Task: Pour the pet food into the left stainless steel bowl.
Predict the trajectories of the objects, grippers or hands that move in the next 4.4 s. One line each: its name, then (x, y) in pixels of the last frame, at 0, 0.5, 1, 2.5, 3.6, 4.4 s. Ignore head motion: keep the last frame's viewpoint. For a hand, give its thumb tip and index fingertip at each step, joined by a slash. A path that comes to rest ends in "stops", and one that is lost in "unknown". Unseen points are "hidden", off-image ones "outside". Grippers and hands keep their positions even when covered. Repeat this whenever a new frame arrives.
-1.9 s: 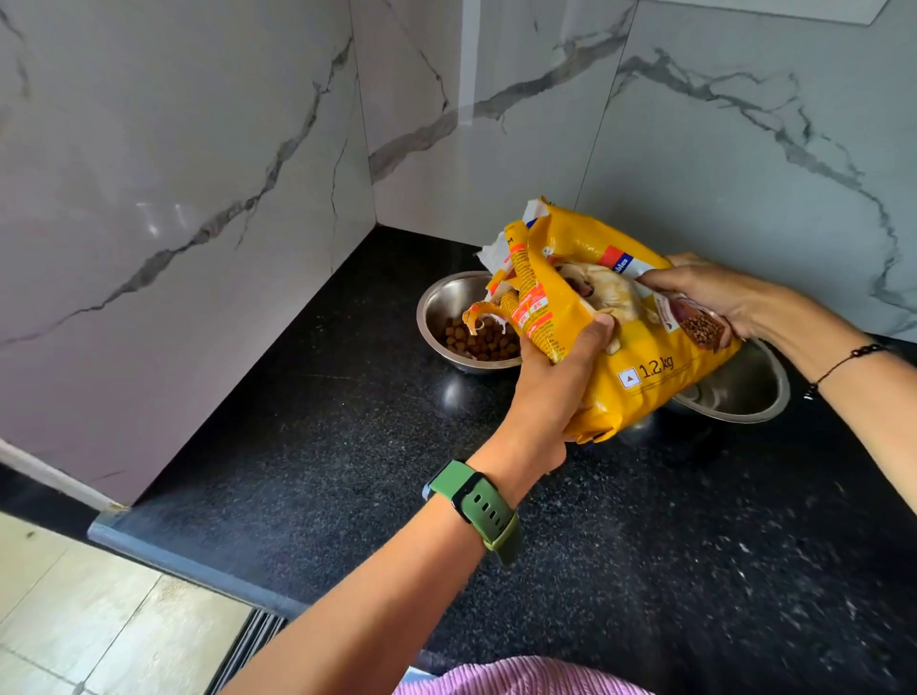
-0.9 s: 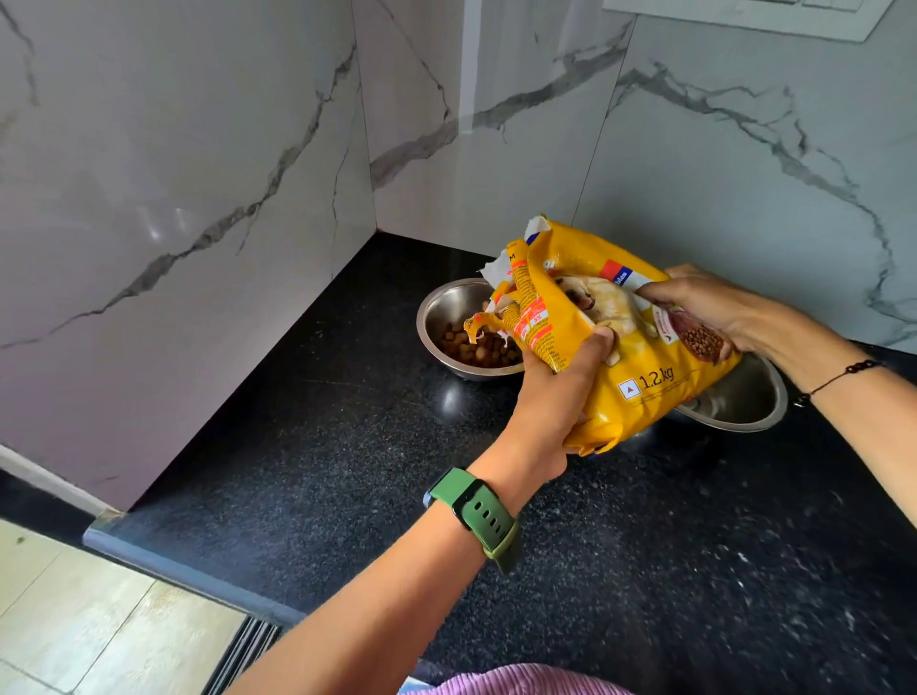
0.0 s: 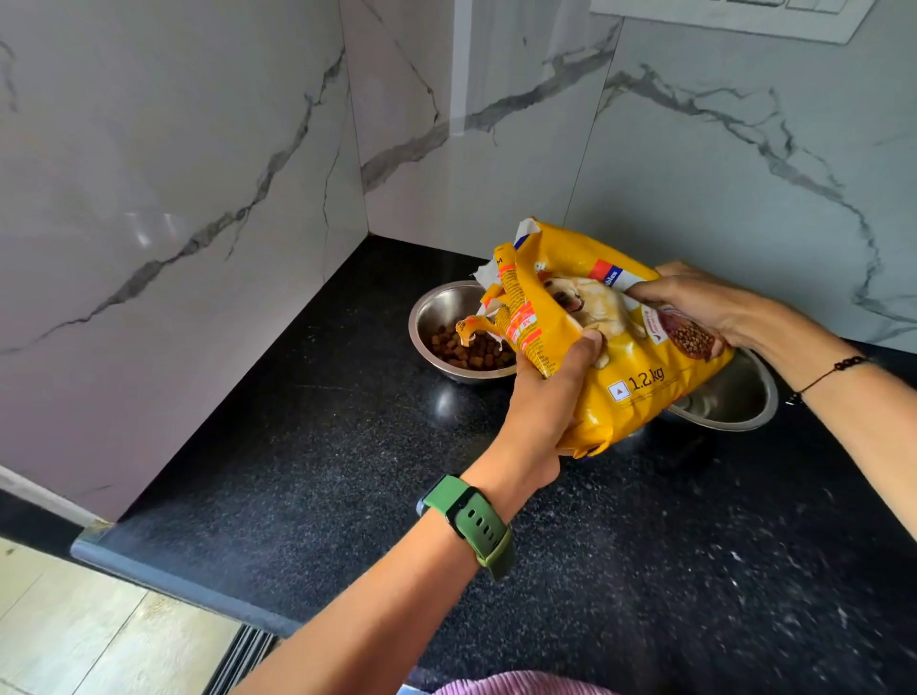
left hand: (600, 332)/(569, 327) (599, 329)/(573, 326) (596, 329)/(552, 320) (590, 322)/(558, 322) (579, 338)/(559, 335) (585, 332)/(564, 331)

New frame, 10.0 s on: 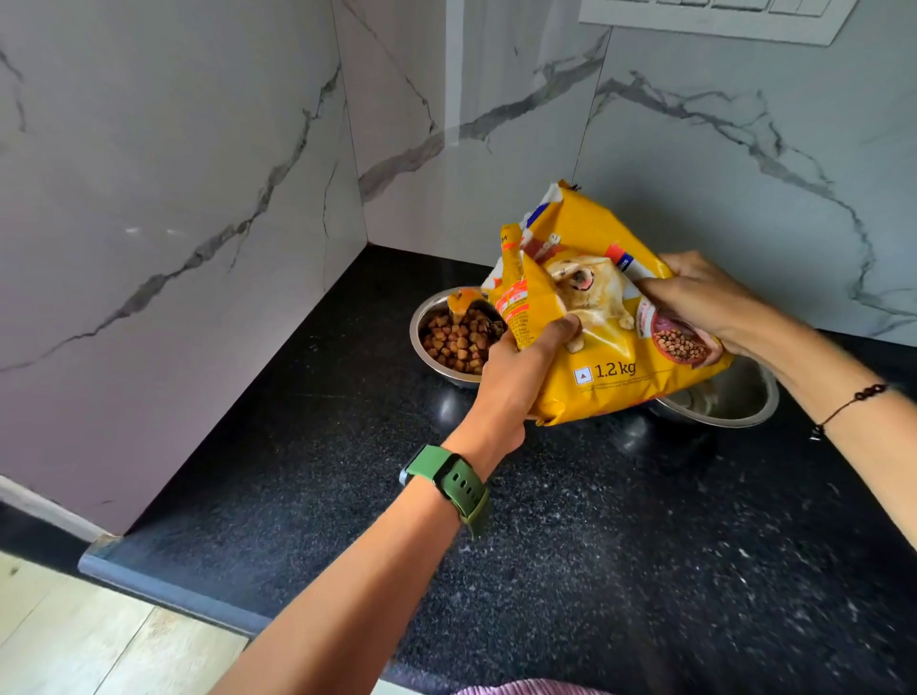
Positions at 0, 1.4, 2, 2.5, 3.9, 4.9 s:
yellow pet food bag: (598, 305) (601, 322) (597, 331) (601, 363) (606, 417) (588, 437)
left hand: (581, 320)/(561, 321) (576, 340)/(560, 335) (576, 353)/(555, 341) (570, 427)/(539, 336) (628, 401)/(539, 315) (606, 400)/(550, 355)
right hand: (617, 278)/(612, 290) (620, 291)/(618, 304) (624, 318)/(612, 312) (627, 399)/(619, 368) (623, 346)/(622, 358) (652, 382)/(640, 393)

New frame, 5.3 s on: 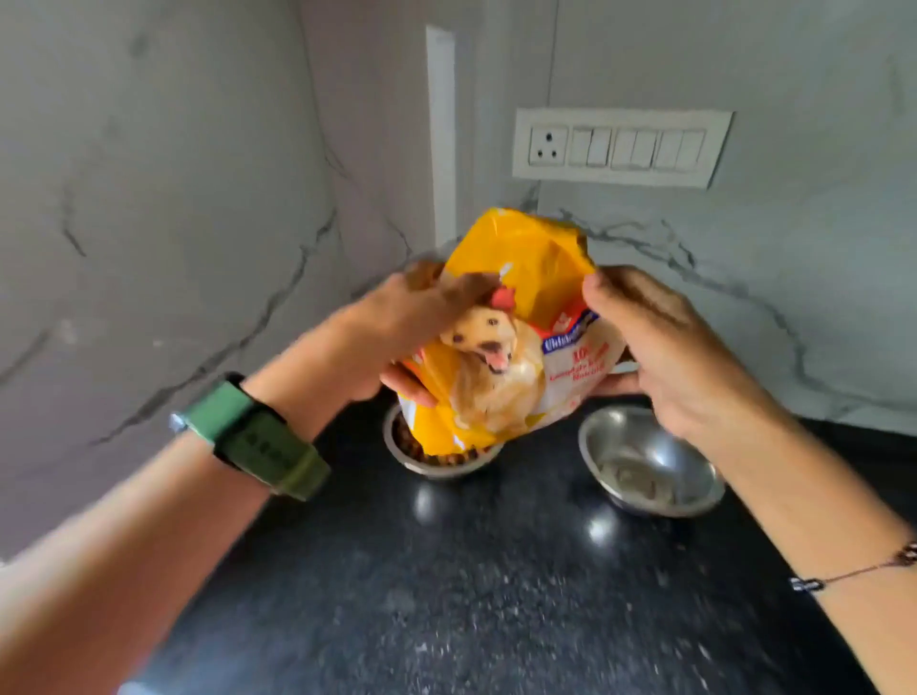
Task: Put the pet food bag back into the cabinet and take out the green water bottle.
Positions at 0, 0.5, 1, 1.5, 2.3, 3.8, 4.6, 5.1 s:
yellow pet food bag: (504, 332) hidden hidden outside outside hidden hidden outside
right hand: (584, 268)/(571, 285) outside outside outside outside outside unknown

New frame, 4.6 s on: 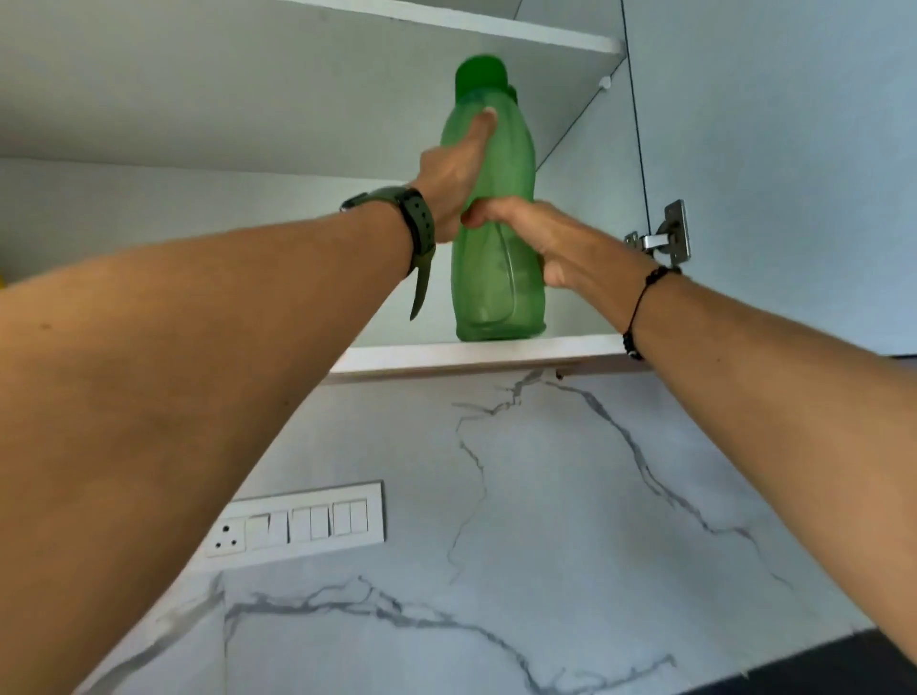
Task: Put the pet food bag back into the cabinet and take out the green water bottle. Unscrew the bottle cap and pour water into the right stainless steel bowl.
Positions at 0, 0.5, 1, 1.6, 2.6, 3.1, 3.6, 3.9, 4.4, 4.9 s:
green water bottle: (494, 215) (341, 491) outside outside outside outside outside outside outside outside
green bottle cap: (483, 79) (283, 266) outside outside outside outside outside outside outside outside
left hand: (495, 109)/(483, 162) (367, 265)/(365, 287) outside outside outside outside outside outside outside outside
right hand: (451, 226)/(470, 227) (283, 580)/(315, 505) outside outside outside outside outside outside outside outside

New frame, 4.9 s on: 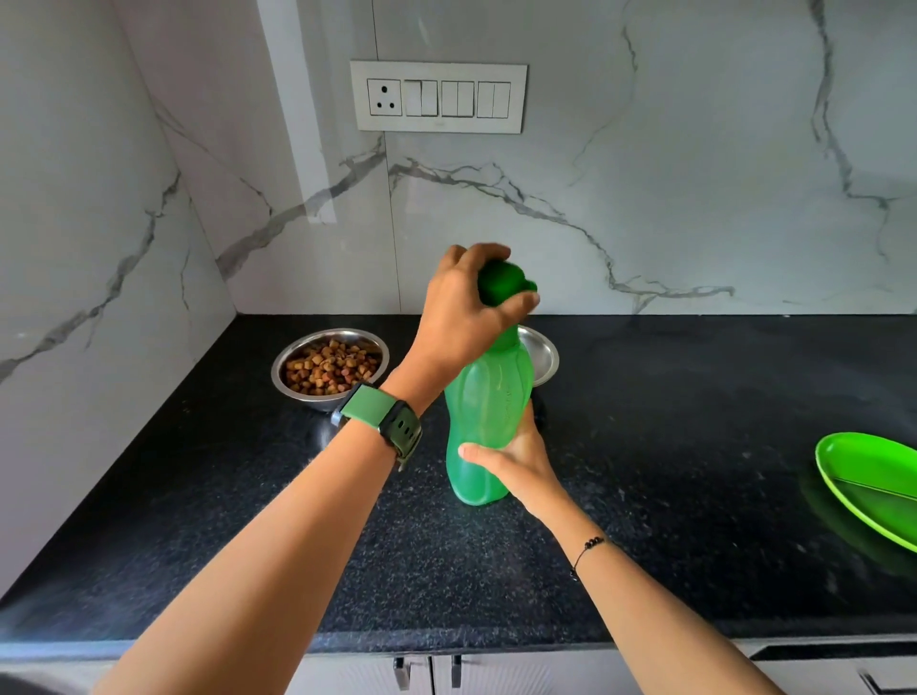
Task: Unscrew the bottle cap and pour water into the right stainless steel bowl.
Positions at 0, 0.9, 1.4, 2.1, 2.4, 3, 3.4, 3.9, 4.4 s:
green water bottle: (487, 411) (508, 407) (556, 388) (574, 390) (578, 393) (580, 398) (583, 397) (592, 394) (595, 390)
green bottle cap: (503, 282) (419, 472) stops
left hand: (531, 289)/(503, 244) (412, 454)/(416, 445) (437, 400)/(429, 387) (452, 374)/(456, 369) stops
right hand: (459, 454)/(489, 391) (472, 452)/(505, 400) (536, 416)/(556, 379) (557, 400)/(565, 378) (561, 403)/(569, 381) (565, 408)/(572, 387) (567, 411)/(574, 386) (576, 408)/(580, 384) (579, 404)/(582, 380)

